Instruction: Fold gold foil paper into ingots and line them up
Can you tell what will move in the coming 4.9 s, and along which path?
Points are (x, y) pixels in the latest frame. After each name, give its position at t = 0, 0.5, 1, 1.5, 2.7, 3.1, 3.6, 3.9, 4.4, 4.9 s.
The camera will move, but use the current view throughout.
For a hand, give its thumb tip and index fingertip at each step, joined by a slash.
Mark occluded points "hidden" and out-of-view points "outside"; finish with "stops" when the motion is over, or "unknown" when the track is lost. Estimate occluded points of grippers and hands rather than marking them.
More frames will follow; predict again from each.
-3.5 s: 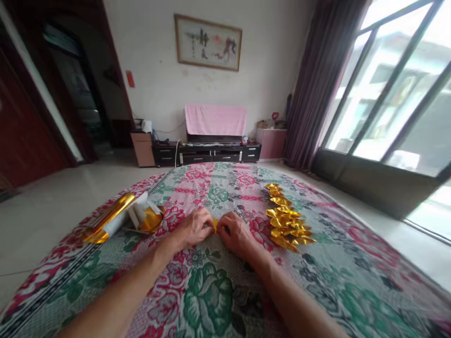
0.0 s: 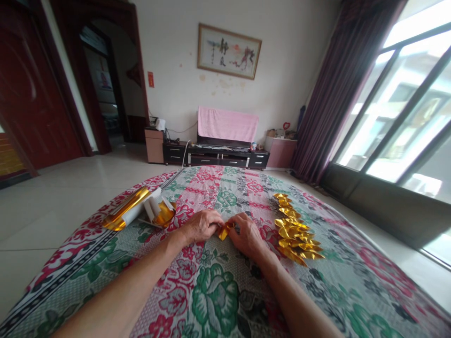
right hand: (233, 228)/(229, 227) (234, 229)/(228, 226) (230, 240)/(219, 237) (225, 239)/(218, 237) (227, 239)/(217, 238) (224, 237)/(218, 238) (224, 231)/(224, 236) (225, 232)/(225, 237) (226, 230)/(225, 236) (227, 228)/(226, 235)

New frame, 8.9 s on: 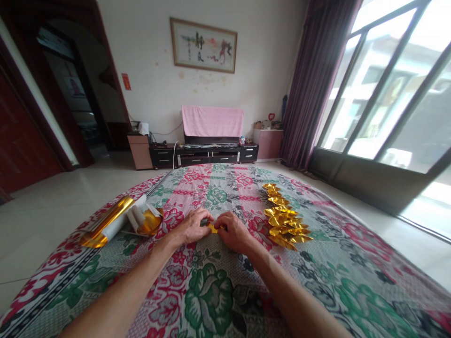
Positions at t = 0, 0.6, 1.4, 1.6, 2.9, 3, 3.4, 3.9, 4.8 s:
right hand: (223, 230)/(214, 230) (222, 222)/(217, 216) (221, 228)/(213, 224) (221, 225)/(214, 223) (223, 225)/(216, 220) (223, 226)/(216, 223) (223, 231)/(216, 229) (222, 231)/(216, 232) (220, 225)/(219, 229)

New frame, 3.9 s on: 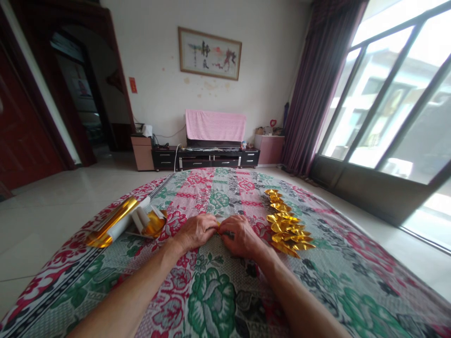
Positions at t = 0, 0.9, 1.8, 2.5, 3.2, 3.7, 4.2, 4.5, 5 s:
right hand: (225, 236)/(219, 236) (223, 229)/(222, 233) (234, 232)/(226, 234) stops

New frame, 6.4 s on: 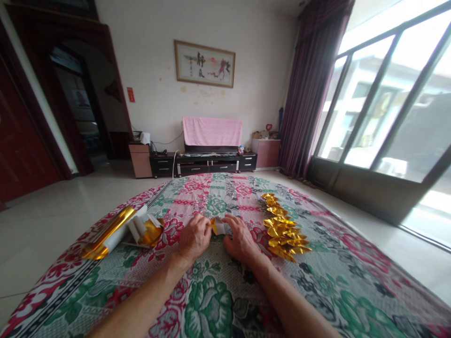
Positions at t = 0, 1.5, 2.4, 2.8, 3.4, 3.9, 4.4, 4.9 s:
left hand: (208, 226)/(210, 227) (211, 232)/(217, 234) (209, 232)/(218, 234) (210, 233)/(220, 232) (211, 235)/(214, 238) (206, 230)/(217, 227) (213, 229)/(219, 224) (212, 231)/(219, 224)
right hand: (230, 237)/(221, 221) (229, 237)/(221, 230) (221, 238)/(213, 233) (221, 237)/(214, 238) (221, 235)/(219, 237) (218, 234)/(217, 236) (218, 231)/(218, 236) (223, 234)/(219, 235)

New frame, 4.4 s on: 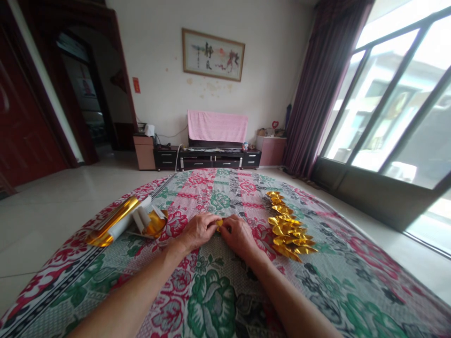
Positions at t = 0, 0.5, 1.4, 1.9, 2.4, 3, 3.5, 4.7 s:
left hand: (217, 224)/(224, 220) (216, 226)/(223, 220) (217, 227)/(223, 219) (215, 225)/(223, 219) (214, 223)/(221, 219) (212, 225)/(220, 225) (211, 230)/(222, 237) (216, 227)/(218, 232)

